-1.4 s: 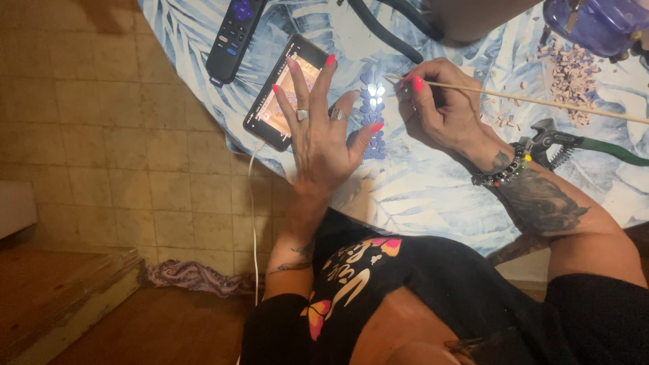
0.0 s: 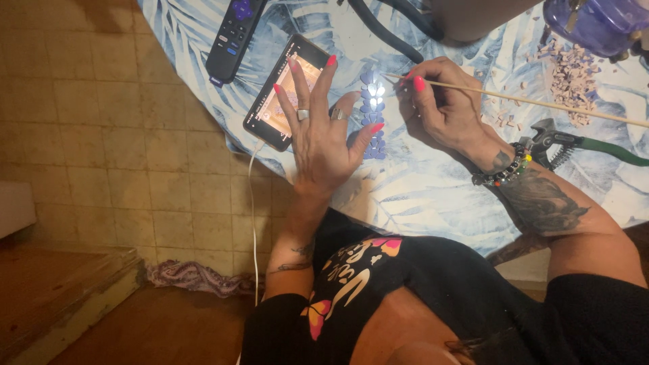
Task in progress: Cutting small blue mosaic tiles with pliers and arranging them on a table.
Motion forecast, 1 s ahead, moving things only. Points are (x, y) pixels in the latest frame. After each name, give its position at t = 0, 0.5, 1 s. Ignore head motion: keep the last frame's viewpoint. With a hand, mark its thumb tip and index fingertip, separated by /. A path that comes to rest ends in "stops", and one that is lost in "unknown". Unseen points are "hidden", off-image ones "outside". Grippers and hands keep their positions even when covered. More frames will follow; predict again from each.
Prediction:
long wooden skewer: (519, 98) (519, 99) (557, 121)
left hand: (379, 125)/(359, 101) (325, 117)/(317, 91) (346, 138)/(338, 112)
right hand: (418, 77)/(409, 80) (416, 74)/(409, 76) (474, 106)/(469, 97)

